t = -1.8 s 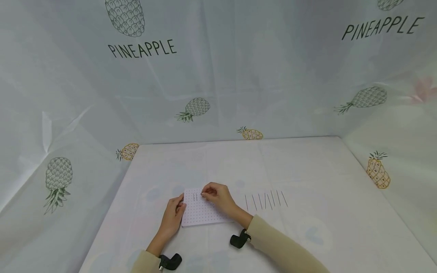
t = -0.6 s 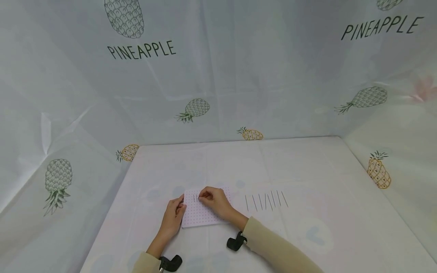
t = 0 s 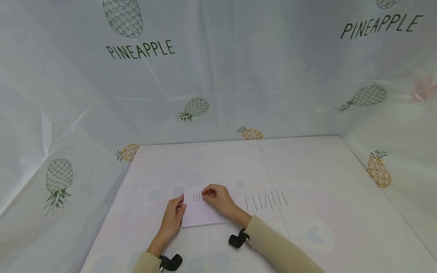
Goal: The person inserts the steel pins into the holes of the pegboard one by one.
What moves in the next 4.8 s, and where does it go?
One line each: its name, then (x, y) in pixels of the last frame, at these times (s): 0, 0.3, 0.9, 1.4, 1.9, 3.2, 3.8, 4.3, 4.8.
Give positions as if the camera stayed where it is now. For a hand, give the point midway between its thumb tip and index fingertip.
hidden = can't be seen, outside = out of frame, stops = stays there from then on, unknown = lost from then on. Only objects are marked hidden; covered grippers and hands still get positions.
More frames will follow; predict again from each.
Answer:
right hand: (202, 198) (210, 194) (227, 186) (241, 182) (261, 182) (289, 196) (288, 199) stops

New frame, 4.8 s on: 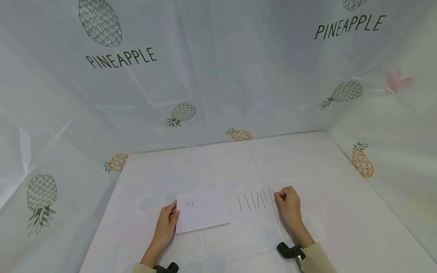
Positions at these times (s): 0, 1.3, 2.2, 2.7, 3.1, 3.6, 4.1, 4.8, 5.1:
thin steel pin: (274, 192) (269, 186) (250, 186) (230, 185) (214, 189) (203, 194) (195, 199) stops
right hand: (280, 198) (273, 188) (251, 183) (231, 184) (214, 187) (202, 194) (194, 200) (193, 203) (193, 203)

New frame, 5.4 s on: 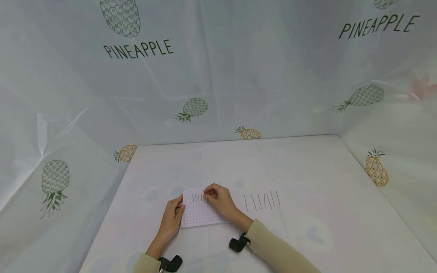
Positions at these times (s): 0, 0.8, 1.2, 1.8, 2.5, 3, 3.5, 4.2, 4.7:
right hand: (204, 197) (226, 187) (239, 185) (261, 185) (278, 192) (285, 196) (282, 199) stops

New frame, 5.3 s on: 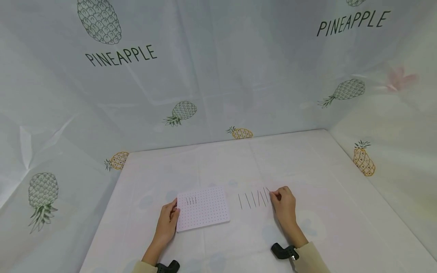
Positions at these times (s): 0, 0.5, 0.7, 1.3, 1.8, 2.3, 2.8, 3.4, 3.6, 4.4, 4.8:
thin steel pin: (269, 191) (270, 191) (270, 191) (270, 188) (266, 185) (259, 184) (240, 186) (222, 188) (213, 190) (198, 197) (198, 199)
right hand: (274, 198) (275, 197) (275, 196) (274, 192) (269, 187) (262, 184) (243, 184) (223, 188) (215, 191) (198, 198) (197, 200)

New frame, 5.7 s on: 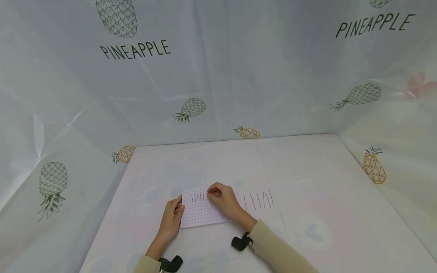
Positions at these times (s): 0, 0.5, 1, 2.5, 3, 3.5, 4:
right hand: (208, 196) (221, 189) (237, 186) (276, 194) (275, 197) stops

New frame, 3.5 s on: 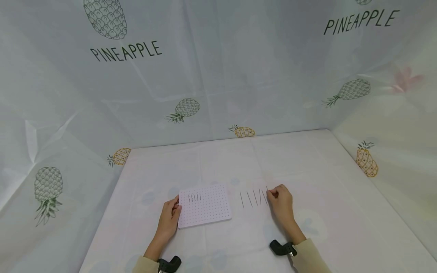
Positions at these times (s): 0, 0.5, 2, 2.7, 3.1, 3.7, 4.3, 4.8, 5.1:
thin steel pin: (268, 191) (268, 191) (271, 191) (265, 186) (261, 182) (245, 183) (220, 187) (206, 193) (203, 195)
right hand: (272, 196) (272, 195) (275, 195) (270, 190) (263, 187) (247, 184) (222, 188) (206, 195) (203, 198)

